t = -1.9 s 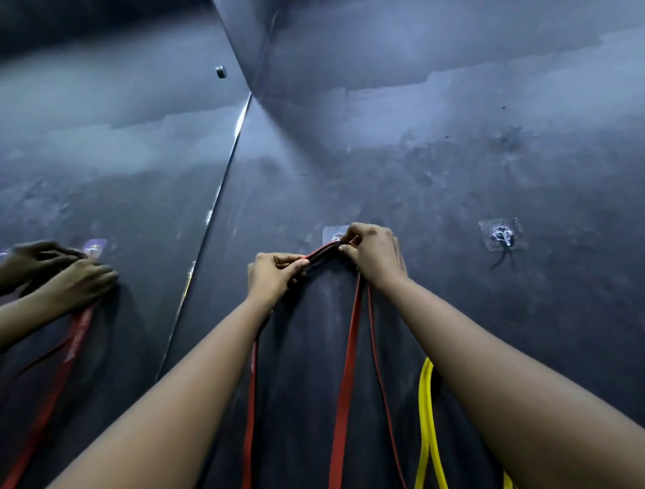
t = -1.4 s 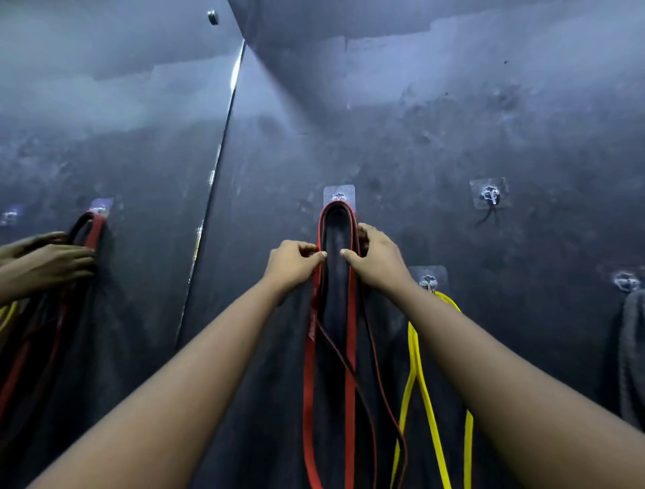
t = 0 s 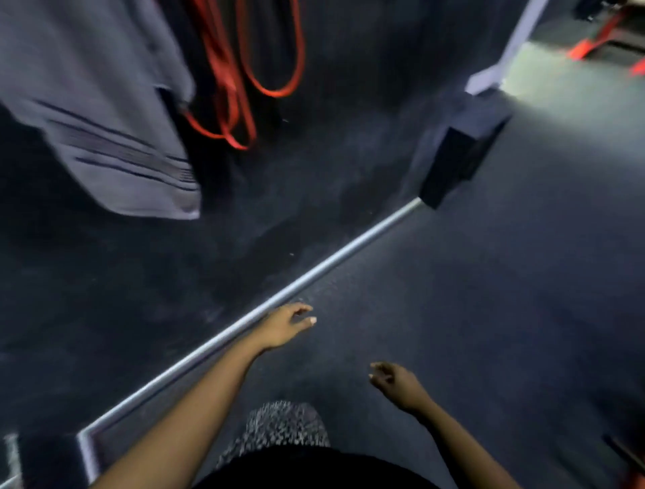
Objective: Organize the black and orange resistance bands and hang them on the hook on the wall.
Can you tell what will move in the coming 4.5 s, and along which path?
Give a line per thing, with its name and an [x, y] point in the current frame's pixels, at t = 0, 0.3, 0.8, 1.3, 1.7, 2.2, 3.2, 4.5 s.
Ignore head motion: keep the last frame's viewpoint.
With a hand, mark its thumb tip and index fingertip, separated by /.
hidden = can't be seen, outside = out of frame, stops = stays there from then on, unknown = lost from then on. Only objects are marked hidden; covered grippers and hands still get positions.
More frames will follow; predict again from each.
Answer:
left hand: [315, 319]/[313, 308] [388, 296]/[385, 296] [488, 206]/[483, 208] [572, 155]/[567, 160] [586, 141]/[580, 146] outside outside outside
right hand: [368, 377]/[370, 368] [480, 383]/[483, 390] [563, 239]/[564, 242] [627, 225]/[624, 227] outside outside outside outside

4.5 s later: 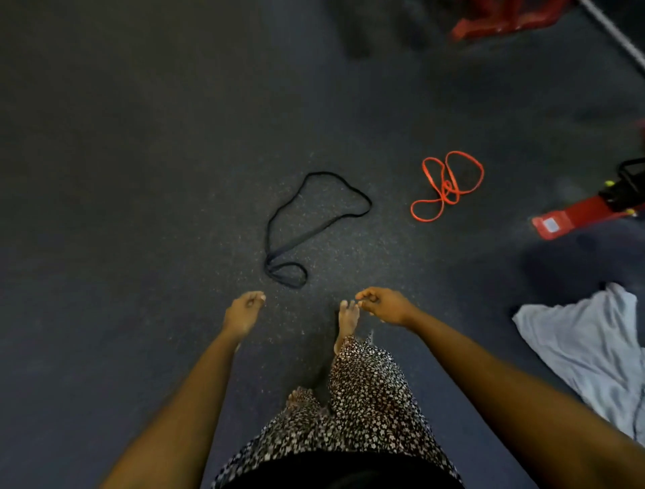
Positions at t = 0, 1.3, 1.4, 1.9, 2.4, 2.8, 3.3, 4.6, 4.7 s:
black resistance band: [310, 227] [318, 191] [326, 180] [380, 167] [343, 172] [320, 202] [351, 151] [382, 190] [380, 192]
left hand: [264, 292]/[263, 292] [302, 214]/[286, 191] [315, 201]/[301, 167] [394, 156]/[393, 148] [339, 175]/[335, 191] [362, 158]/[357, 161] [364, 135]/[358, 135] [390, 186]/[389, 190] [388, 189]/[388, 191]
right hand: [358, 298]/[356, 296] [324, 211]/[329, 215] [332, 189]/[336, 190] [414, 96]/[415, 107] [443, 128]/[439, 136] [363, 164]/[349, 140] [409, 107]/[408, 110] [408, 218]/[416, 216] [406, 219]/[416, 218]

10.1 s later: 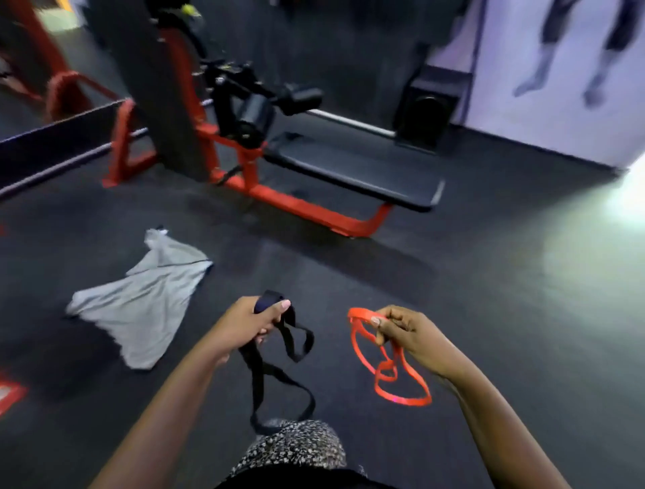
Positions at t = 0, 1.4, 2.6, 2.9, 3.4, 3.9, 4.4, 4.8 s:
black resistance band: [268, 353] [513, 124] [393, 59] [355, 43] [304, 18] outside outside outside
orange resistance band: [383, 358] [569, 141] [418, 49] [374, 39] [318, 13] outside outside outside
left hand: [289, 303]/[275, 320] [511, 114]/[508, 115] [386, 39]/[378, 41] [351, 31]/[346, 35] [299, 1]/[293, 2] outside outside outside
right hand: [371, 319]/[371, 331] [564, 121]/[563, 125] [405, 33]/[409, 34] [363, 25]/[367, 25] outside/[312, 2] outside outside outside

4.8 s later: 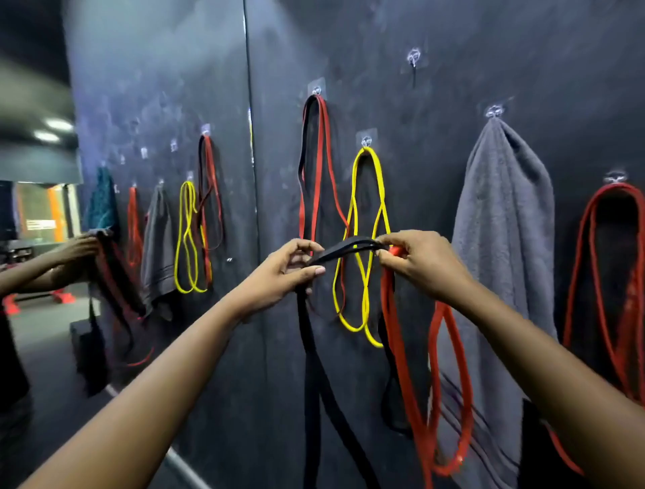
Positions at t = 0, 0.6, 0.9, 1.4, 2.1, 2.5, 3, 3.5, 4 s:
black resistance band: [312, 353] [345, 205] [360, 170] [383, 138] [394, 141] [404, 132] [393, 129] [415, 155] [580, 115]
orange resistance band: [418, 368] [448, 218] [449, 172] [464, 138] [446, 152] [442, 148] [442, 143] [460, 156] outside
left hand: [320, 269]/[324, 255] [374, 118]/[382, 119] [382, 80]/[379, 89] [398, 51]/[399, 56] [401, 66]/[401, 55] [402, 69]/[401, 60] [399, 64]/[401, 59] [426, 79]/[427, 68] [570, 6]/[572, 24]
right hand: [376, 249]/[370, 243] [422, 116]/[425, 114] [422, 71]/[428, 72] [432, 50]/[449, 61] [416, 65]/[427, 47] [417, 62]/[421, 57] [418, 53]/[419, 46] [447, 68]/[453, 58] outside

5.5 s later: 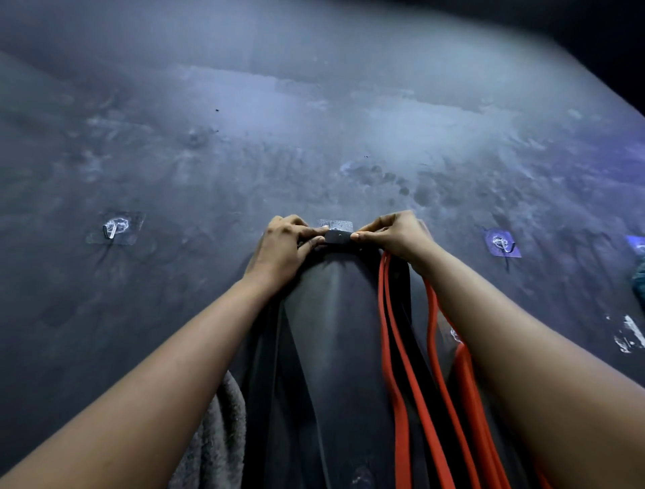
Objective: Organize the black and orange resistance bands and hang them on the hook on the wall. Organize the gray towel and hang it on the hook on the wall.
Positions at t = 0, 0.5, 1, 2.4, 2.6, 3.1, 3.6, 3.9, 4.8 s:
black resistance band: [287, 343] [342, 334] [337, 334] [337, 334] [337, 334] [337, 334] [337, 334] [337, 334] hidden
orange resistance band: [413, 368] [412, 371] [448, 427] [20, 393] [25, 396] [55, 346] [38, 395] outside hidden
left hand: [322, 236]/[324, 224] [312, 246]/[324, 228] [353, 284]/[368, 304] [84, 235]/[86, 235] [87, 232]/[87, 232] [88, 230]/[89, 234] [72, 234]/[75, 224] [7, 277]/[38, 249] unknown
right hand: [346, 234]/[357, 237] [351, 237]/[358, 230] [352, 280]/[369, 300] [104, 222]/[121, 231] [106, 221]/[121, 232] [98, 226]/[136, 234] [114, 238]/[143, 228] [88, 258]/[140, 248] unknown

